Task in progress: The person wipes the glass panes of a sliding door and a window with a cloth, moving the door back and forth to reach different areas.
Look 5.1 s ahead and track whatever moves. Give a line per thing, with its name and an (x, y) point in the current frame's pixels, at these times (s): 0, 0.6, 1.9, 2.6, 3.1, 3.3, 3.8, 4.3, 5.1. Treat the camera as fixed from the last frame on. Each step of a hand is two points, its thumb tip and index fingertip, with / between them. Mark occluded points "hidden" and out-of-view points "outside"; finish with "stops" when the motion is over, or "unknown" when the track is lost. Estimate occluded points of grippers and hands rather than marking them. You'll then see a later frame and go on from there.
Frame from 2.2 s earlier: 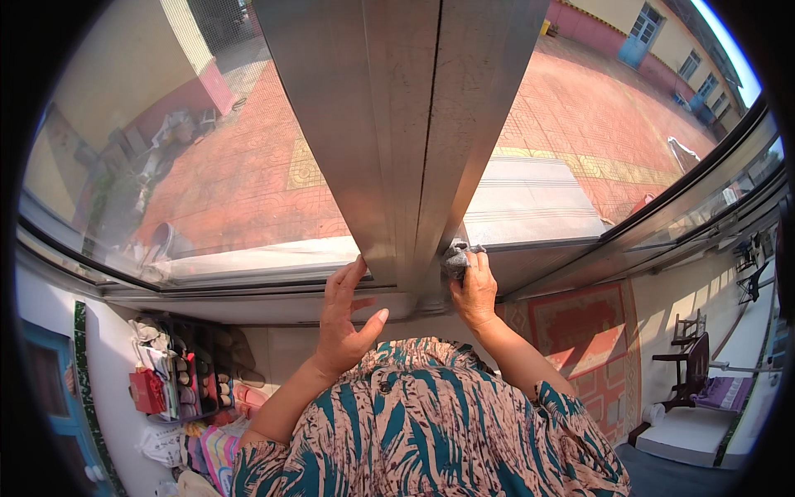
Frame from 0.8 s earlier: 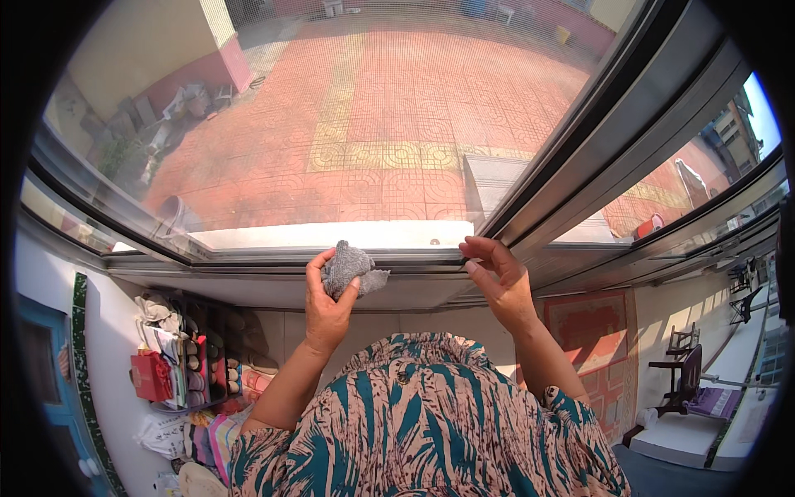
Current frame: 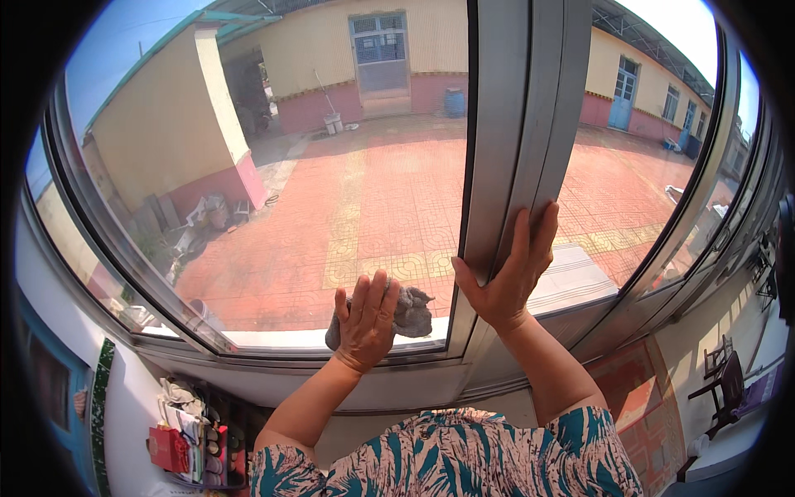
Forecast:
gray cleaning cloth: (391, 314) (399, 83) hidden hidden hidden hidden hidden hidden (433, 4)
left hand: (378, 306)/(391, 279) (405, 113)/(428, 46) unknown
right hand: (461, 258)/(522, 211) (455, 264)/(509, 217) (453, 271)/(502, 222) (459, 267)/(525, 225) (477, 253)/(538, 229) (488, 256)/(550, 231) (494, 258)/(553, 231) (490, 260)/(555, 234) (455, 256)/(514, 223)

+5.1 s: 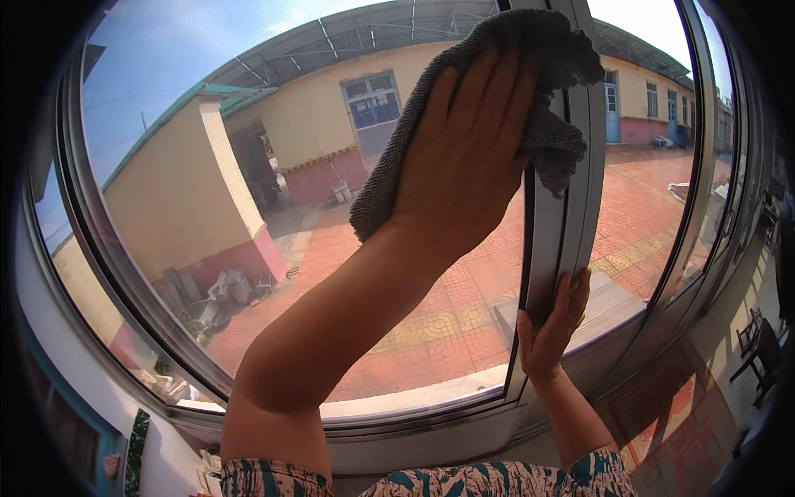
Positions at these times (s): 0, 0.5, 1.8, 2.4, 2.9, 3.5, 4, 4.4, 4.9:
gray cleaning cloth: (497, 99) (461, 318) (261, 208) (490, 351) (481, 407) (330, 296) (104, 263) (174, 164) (205, 131)
left hand: (525, 161)/(524, 86) (461, 336)/(490, 312) (321, 229)/(278, 179) (482, 374)/(501, 349) (482, 421)/(501, 401) (367, 325)/(335, 281) (126, 265)/(111, 252) (234, 160)/(177, 131) (248, 150)/(192, 97)
right hand: (521, 312)/(568, 275) (521, 306)/(572, 266) (527, 304)/(577, 267) (516, 322)/(568, 276) (512, 319)/(569, 279) (541, 316)/(588, 279) (547, 315)/(594, 279) (546, 315)/(594, 280) (541, 315)/(588, 279)

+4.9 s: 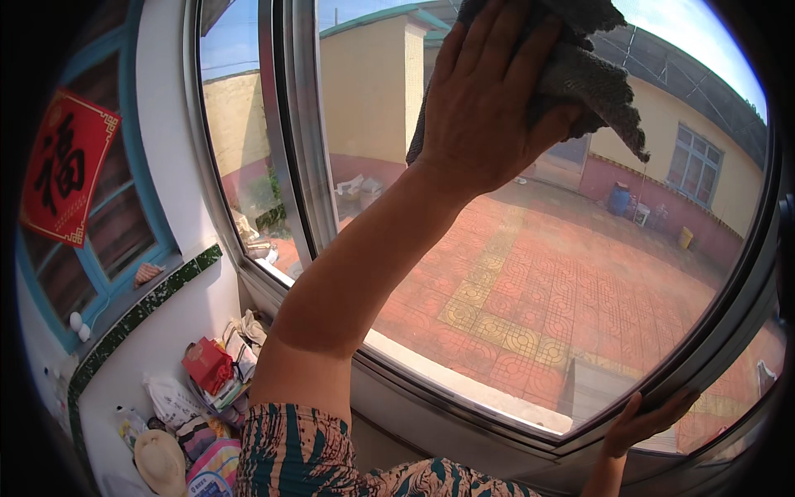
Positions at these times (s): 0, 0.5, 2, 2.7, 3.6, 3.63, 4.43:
gray cleaning cloth: (547, 68) (307, 205) (584, 423) (359, 356) (543, 447) (543, 447) (348, 350)
left hand: (575, 116)/(550, 31) (335, 222)/(322, 201) (568, 433)/(589, 421) (368, 349)/(356, 339) (531, 459)/(543, 449) (529, 458)/(541, 448) (358, 354)/(349, 344)

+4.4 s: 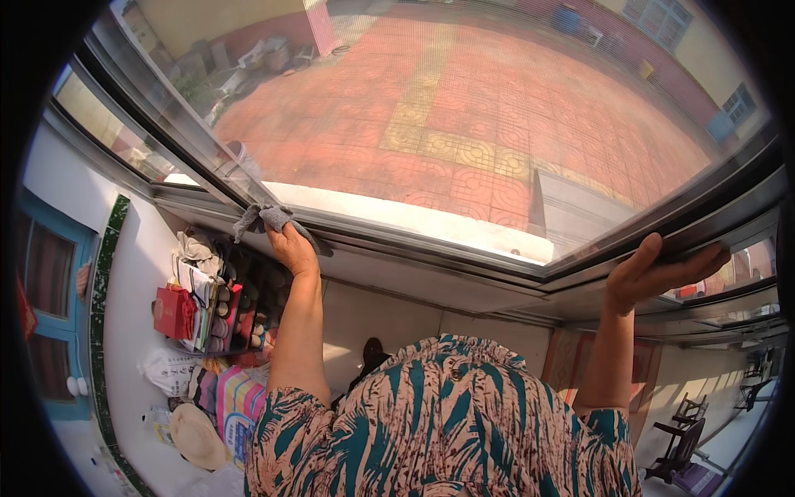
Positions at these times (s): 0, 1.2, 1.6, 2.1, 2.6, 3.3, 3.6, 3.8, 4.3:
gray cleaning cloth: (270, 222) (307, 215) (354, 216) (189, 230) (231, 186) (173, 136) (114, 74) hidden (137, 74)
left hand: (281, 222)/(269, 215) (318, 225)/(305, 200) (351, 234)/(342, 197) (174, 235)/(187, 212) (237, 190)/(231, 182) (191, 148)/(188, 126) (130, 74)/(111, 55) unknown
right hand: (658, 236)/(719, 242) (668, 244)/(718, 251) (678, 241)/(713, 252) (557, 173)/(618, 155) (453, 168)/(470, 130) (219, 184)/(208, 168) (171, 168)/(167, 144) (159, 155)/(154, 123) (172, 136)/(166, 110)

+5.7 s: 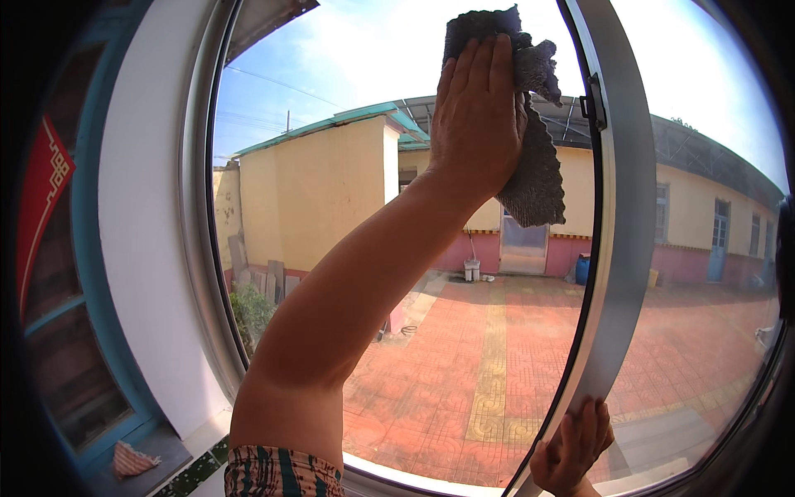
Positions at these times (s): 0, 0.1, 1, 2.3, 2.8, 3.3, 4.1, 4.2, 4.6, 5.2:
gray cleaning cloth: (512, 106) (553, 106) (278, 79) (277, 82) (319, 53) (410, 25) (209, 205) (217, 240) (280, 424) (521, 310)
left hand: (517, 98)/(501, 40) (543, 97)/(555, 44) (308, 70)/(297, 52) (292, 79)/(278, 74) (314, 40)/(308, 37) (400, 2)/outside (214, 209)/(213, 214) (221, 245)/(221, 246) (275, 411)/(279, 417) (514, 349)/(514, 296)
right hand: (544, 446)/(569, 414) (544, 444)/(566, 414) (535, 447)/(550, 421) (541, 447)/(564, 418) (540, 450)/(563, 423) (542, 448)/(565, 420) (546, 449)/(573, 420) (548, 449)/(576, 419) stops

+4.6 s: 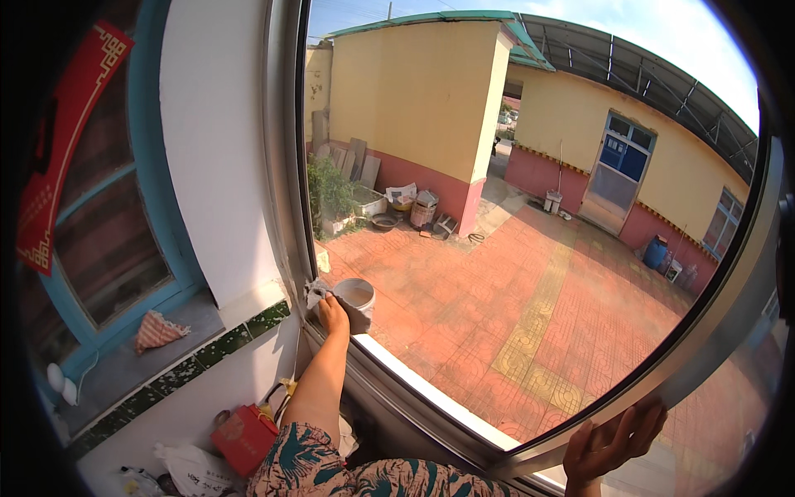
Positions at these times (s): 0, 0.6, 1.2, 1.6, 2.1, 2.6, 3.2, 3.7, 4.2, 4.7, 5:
gray cleaning cloth: (329, 302) (641, 262) (310, 179) (359, 312) (555, 285) (519, 380) (327, 312) (451, 361) (322, 307) (391, 373) (433, 407)
left hand: (328, 288)/(330, 294) (616, 300)/(643, 243) (329, 179)/(323, 180) (378, 307)/(374, 306) (547, 305)/(555, 257) (503, 387)/(510, 362) (334, 297)/(338, 301) (467, 382)/(447, 346) (324, 295)/(327, 296) (405, 367)/(402, 367) (455, 400)/(444, 401)
right hand: (598, 427)/(636, 407) (598, 424)/(633, 405) (589, 430)/(630, 411) (593, 429)/(634, 411) (595, 427)/(637, 406) (599, 426)/(640, 407) (603, 425)/(644, 408) (607, 423)/(648, 407) (612, 434)/(654, 413) (587, 427)/(625, 403) (576, 492)/(579, 481)

